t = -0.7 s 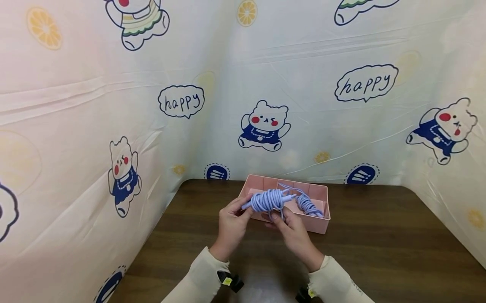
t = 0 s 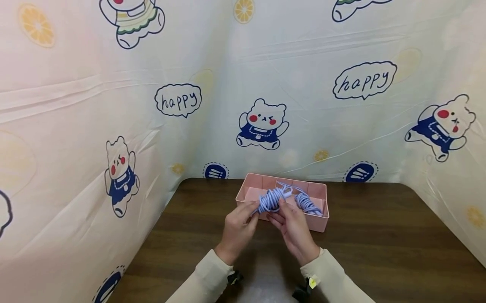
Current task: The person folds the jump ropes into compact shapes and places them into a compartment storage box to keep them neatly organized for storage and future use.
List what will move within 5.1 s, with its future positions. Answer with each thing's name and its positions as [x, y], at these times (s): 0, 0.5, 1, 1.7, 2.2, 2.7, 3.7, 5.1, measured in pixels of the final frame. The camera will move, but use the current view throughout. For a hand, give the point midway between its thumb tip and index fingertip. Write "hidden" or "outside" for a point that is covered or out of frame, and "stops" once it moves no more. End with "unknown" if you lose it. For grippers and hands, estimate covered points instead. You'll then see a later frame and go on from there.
coiled light blue jump rope: [272, 199] [274, 197] [273, 197] [285, 199] [295, 199] [295, 199] [298, 194] [270, 186]
left hand: [252, 207] [256, 207] [257, 209] [248, 196] [231, 192] [234, 195] stops
right hand: [270, 200] [269, 196] [269, 196] [284, 194] [293, 195] [295, 196] [296, 191] [267, 180]

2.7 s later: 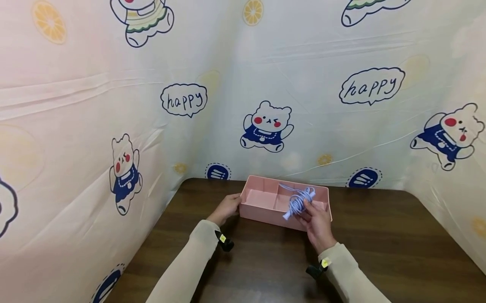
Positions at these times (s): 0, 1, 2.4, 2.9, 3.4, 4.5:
coiled light blue jump rope: [298, 203] [301, 198] [273, 189] [267, 190] [263, 195] [254, 200]
right hand: [298, 199] [300, 195] [270, 182] [262, 184] [257, 191] [255, 201]

